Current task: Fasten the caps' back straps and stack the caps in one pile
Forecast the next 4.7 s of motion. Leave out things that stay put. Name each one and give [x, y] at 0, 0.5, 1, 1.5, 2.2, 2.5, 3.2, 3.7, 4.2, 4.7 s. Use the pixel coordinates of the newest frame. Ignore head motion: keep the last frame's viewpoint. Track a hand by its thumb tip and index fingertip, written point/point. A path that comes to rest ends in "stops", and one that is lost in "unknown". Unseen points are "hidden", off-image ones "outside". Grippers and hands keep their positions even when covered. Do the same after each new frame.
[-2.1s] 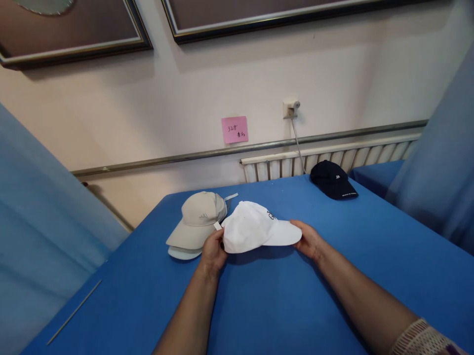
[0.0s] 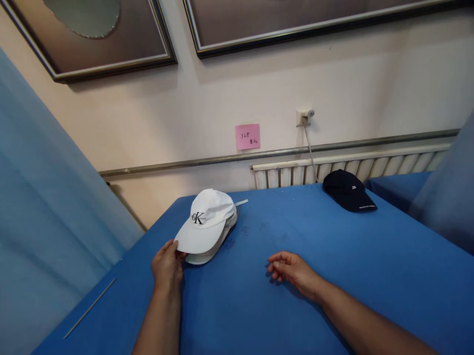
dark navy baseball cap: [348, 190] [348, 190] [347, 186] [333, 195] [293, 232] [300, 232] [303, 234] stops
right hand: [273, 263]/[271, 262] [317, 222]/[317, 217] [357, 200]/[365, 199] [362, 217]/[365, 211] [316, 236]/[312, 223] [283, 259]/[272, 244] [286, 257]/[279, 246] [283, 254]/[277, 243] [282, 252]/[277, 253] [286, 248]/[280, 246]

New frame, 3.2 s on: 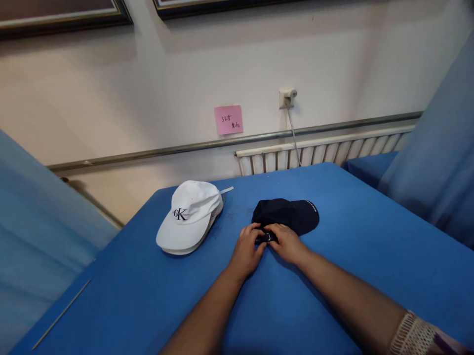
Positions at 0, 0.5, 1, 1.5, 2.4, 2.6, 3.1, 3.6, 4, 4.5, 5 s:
dark navy baseball cap: [285, 216] [284, 217] [285, 219] [285, 219] [283, 217] [282, 221] [275, 228] [266, 208] [254, 216] [265, 207] [264, 215]
left hand: [263, 245]/[266, 238] [258, 236]/[254, 235] [258, 232]/[253, 232] [259, 232]/[254, 229] [243, 235]/[250, 227] [233, 234]/[240, 225] [253, 234]/[251, 229] [227, 223]/[231, 219] [223, 222]/[228, 213] [240, 226]/[247, 222] [249, 232]/[249, 227]
right hand: [270, 240]/[263, 231] [267, 238]/[261, 228] [266, 236]/[262, 237] [270, 232]/[264, 230] [270, 238]/[268, 232] [276, 234]/[272, 229] [303, 207]/[301, 213] unknown

